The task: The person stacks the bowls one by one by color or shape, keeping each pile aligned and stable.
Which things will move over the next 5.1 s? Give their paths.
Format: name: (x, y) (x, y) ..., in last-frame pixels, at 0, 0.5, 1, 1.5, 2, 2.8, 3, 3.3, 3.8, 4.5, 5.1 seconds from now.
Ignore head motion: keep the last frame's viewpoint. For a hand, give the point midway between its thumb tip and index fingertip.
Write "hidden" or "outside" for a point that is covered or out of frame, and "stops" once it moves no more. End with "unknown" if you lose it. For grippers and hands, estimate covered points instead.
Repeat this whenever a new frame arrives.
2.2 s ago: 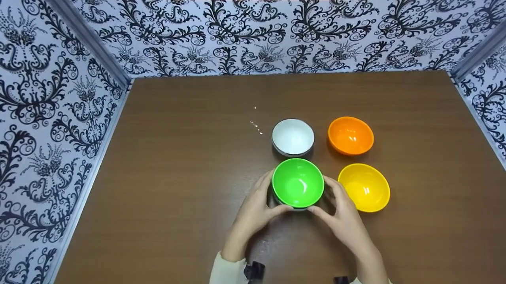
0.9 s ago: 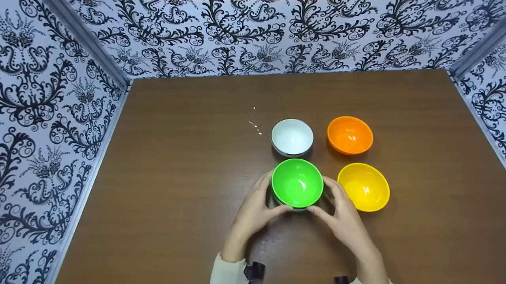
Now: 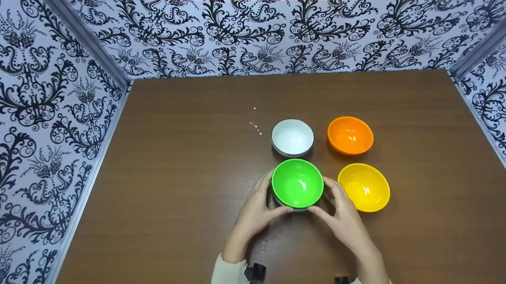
right hand: (315, 194) (314, 194) (315, 194) (315, 193) (321, 191) (331, 187) (335, 187) (342, 186) (354, 185) (378, 185) (383, 185)

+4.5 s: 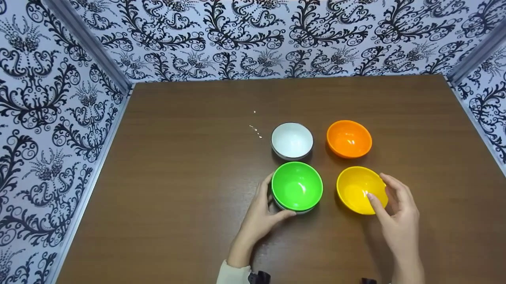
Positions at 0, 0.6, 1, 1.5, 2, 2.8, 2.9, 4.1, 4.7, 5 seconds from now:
right hand: (377, 187) (382, 187) (384, 189) (387, 189) (388, 190) (387, 190) (387, 190) (385, 194) stops

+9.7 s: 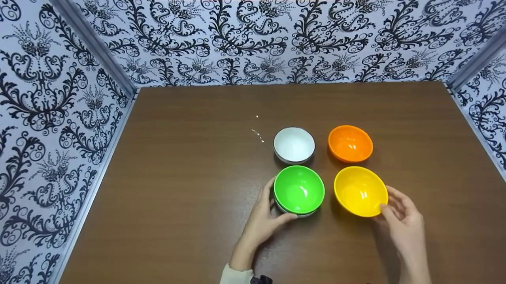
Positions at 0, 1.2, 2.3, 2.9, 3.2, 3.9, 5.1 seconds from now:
yellow bowl: (361, 192) (360, 190) (352, 187) (348, 185) (343, 184) (331, 184) (319, 185)
right hand: (382, 197) (383, 196) (375, 192) (370, 189) (365, 187) (355, 186) (342, 186)

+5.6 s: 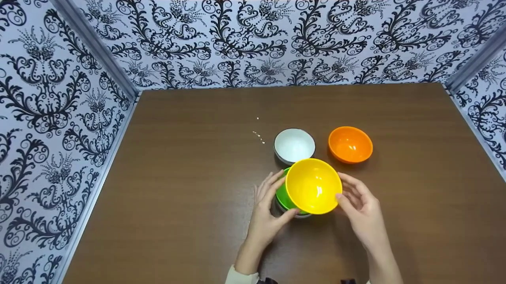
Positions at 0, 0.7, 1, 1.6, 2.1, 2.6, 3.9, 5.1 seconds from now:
yellow bowl: (314, 186) (309, 185) (308, 185) (306, 187) (305, 187) (304, 187) stops
right hand: (338, 186) (327, 192) (325, 194) (323, 194) (322, 194) (321, 195) stops

